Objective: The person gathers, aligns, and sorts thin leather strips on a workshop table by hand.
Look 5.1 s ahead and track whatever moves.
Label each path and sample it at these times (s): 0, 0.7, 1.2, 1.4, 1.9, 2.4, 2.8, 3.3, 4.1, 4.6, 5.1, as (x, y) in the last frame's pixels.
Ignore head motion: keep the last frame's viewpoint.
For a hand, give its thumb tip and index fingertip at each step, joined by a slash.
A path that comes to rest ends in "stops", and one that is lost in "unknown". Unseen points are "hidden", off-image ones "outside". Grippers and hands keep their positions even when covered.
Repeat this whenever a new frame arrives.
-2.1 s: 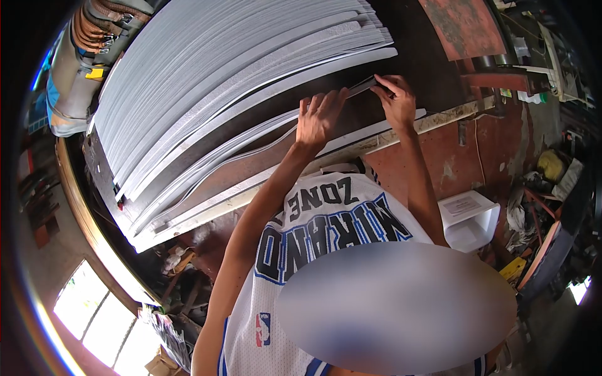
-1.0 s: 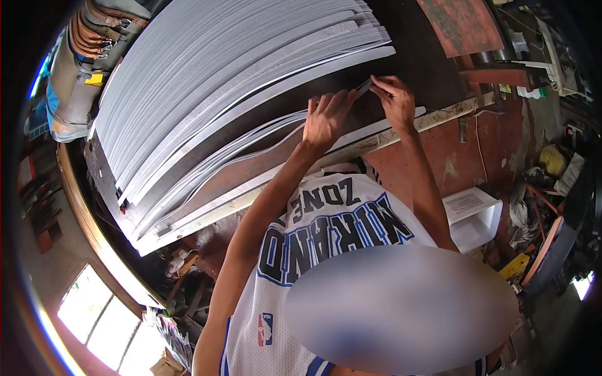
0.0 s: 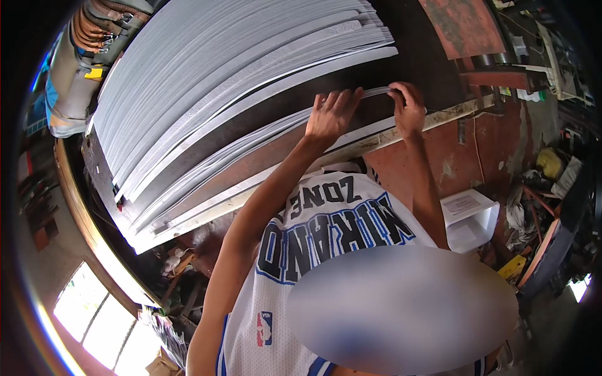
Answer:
bundle of pale grey leather strips: (258, 137) (261, 141) (258, 136) (260, 135) (255, 138) (252, 141) (252, 140) (248, 141) stops
left hand: (346, 113)/(360, 89) (247, 159)/(255, 139) (348, 108)/(357, 84) (360, 106)/(376, 86) (351, 114)/(370, 90) (348, 116)/(367, 92) (348, 113)/(366, 94) (360, 115)/(363, 98) (355, 113)/(359, 97) stops
right hand: (391, 91)/(394, 85) (397, 89)/(396, 83) (393, 88)/(391, 80) (392, 88)/(394, 78) (382, 93)/(384, 80) (378, 99)/(380, 89) (377, 98)/(378, 87) (373, 100)/(374, 89) (374, 100)/(377, 92) (372, 101)/(374, 92) (369, 104)/(372, 93)

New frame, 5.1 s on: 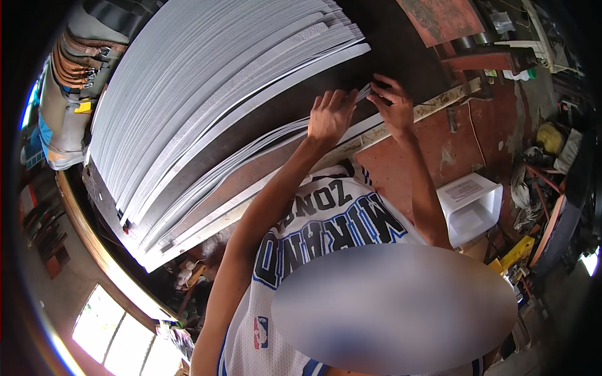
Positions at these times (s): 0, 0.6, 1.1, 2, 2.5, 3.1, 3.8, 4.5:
bundle of pale grey leather strips: (248, 148) (249, 148) (250, 148) (247, 150) (246, 150) (246, 151) (246, 151) (232, 159)
left hand: (354, 108)/(357, 92) (354, 108)/(357, 92) (354, 108)/(358, 92) (349, 110)/(353, 94) (343, 111)/(347, 95) (340, 113)/(346, 95) (339, 117)/(355, 94) (324, 125)/(332, 98)
right hand: (369, 97)/(370, 86) (369, 96)/(375, 84) (369, 96)/(375, 85) (368, 97)/(370, 85) (368, 95)/(369, 84) (368, 94)/(369, 86) (363, 98)/(365, 90) (360, 100)/(359, 93)

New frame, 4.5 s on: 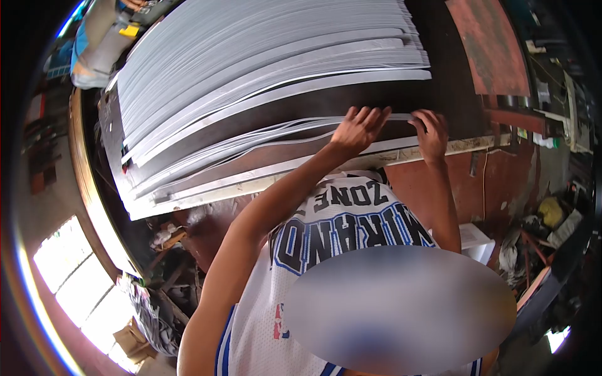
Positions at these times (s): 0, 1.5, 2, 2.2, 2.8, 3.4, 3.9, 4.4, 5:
bundle of pale grey leather strips: (273, 132) (262, 141) (261, 141) (264, 140) (278, 139) (267, 143) (240, 151) (226, 155) (241, 173)
left hand: (373, 130)/(390, 108) (249, 154)/(257, 136) (247, 155)/(252, 136) (257, 152)/(264, 132) (276, 149)/(272, 132) (278, 146)/(279, 134) (190, 177)/(189, 167) (171, 179)/(168, 173) (170, 196)/(169, 196)
right hand: (413, 119)/(415, 113) (416, 115)/(418, 109) (422, 115)/(423, 106) (414, 119)/(409, 101) (386, 119)/(386, 111) (380, 119)/(378, 112) (400, 113)/(399, 106) (403, 113)/(403, 107) (439, 142)/(439, 135)

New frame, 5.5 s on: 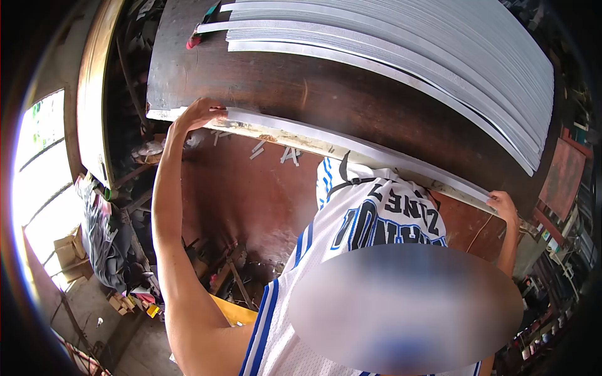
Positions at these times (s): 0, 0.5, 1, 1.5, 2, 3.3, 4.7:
bundle of pale grey leather strips: (339, 139) (332, 139) (346, 140) (402, 155) (388, 124) (376, 106) (419, 127)
left hand: (225, 114)/(224, 111) (225, 113)/(222, 111) (209, 107)/(202, 103) (331, 138)/(342, 118) (284, 102)/(288, 90) (266, 90)/(273, 75) (464, 146)/(481, 139)
right hand: (488, 203)/(488, 199) (487, 203)/(488, 199) (489, 202)/(491, 198) (481, 197)/(482, 190) (457, 166)/(461, 158) (463, 160)/(469, 162) (480, 177)/(491, 166)

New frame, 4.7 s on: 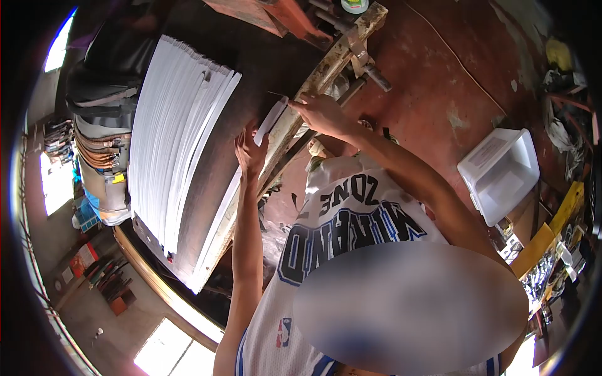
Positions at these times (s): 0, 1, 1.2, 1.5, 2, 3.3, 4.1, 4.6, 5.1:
bundle of pale grey leather strips: (233, 186) (227, 188) (226, 187) (228, 187) (216, 204) (262, 198) stops
left hand: (265, 135)/(254, 119) (263, 133)/(256, 127) (264, 133)/(258, 128) (274, 117)/(267, 114) (267, 114)/(263, 110) (251, 119)/(247, 119) (235, 162)/(221, 151) (216, 202)/(208, 197) (211, 206)/(211, 201)
right hand: (306, 115)/(289, 102) (296, 114)/(285, 102) (294, 116)/(283, 104) (297, 118)/(287, 107) (368, 136)/(366, 131) (374, 153)/(375, 150) (243, 150)/(224, 137) (250, 150)/(230, 135) (230, 190)/(210, 181)

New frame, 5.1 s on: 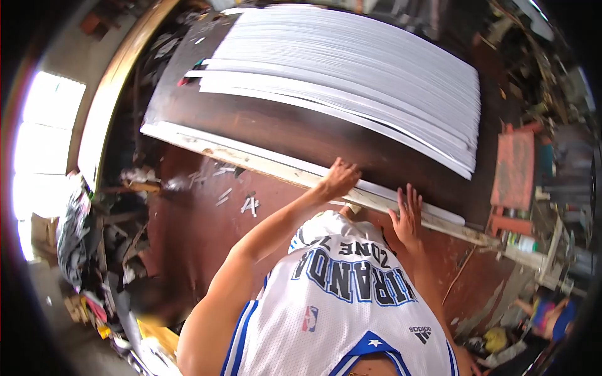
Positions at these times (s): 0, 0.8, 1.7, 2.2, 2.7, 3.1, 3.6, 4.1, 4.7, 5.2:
bundle of pale grey leather strips: hidden hidden (337, 101) (384, 110) (383, 122) (370, 140) (330, 141) (335, 148) (311, 151) (299, 143)
left hand: (352, 180)/(355, 176) (255, 159)/(264, 148) (358, 112)/(361, 106) (409, 126)/(416, 119) (410, 134)/(416, 129) (391, 148)/(394, 142) (364, 155)/(362, 146) (368, 160)/(368, 150) (374, 160)/(375, 153) (306, 103)/(294, 85)
right hand: (390, 210)/(401, 189) (372, 196)/(375, 180) (367, 164)/(369, 163) (414, 183)/(411, 182) (436, 154)/(429, 153) (445, 159)/(452, 148) (429, 124)/(432, 105) (415, 118)/(417, 94) (420, 119)/(425, 100) (439, 130)/(436, 116)

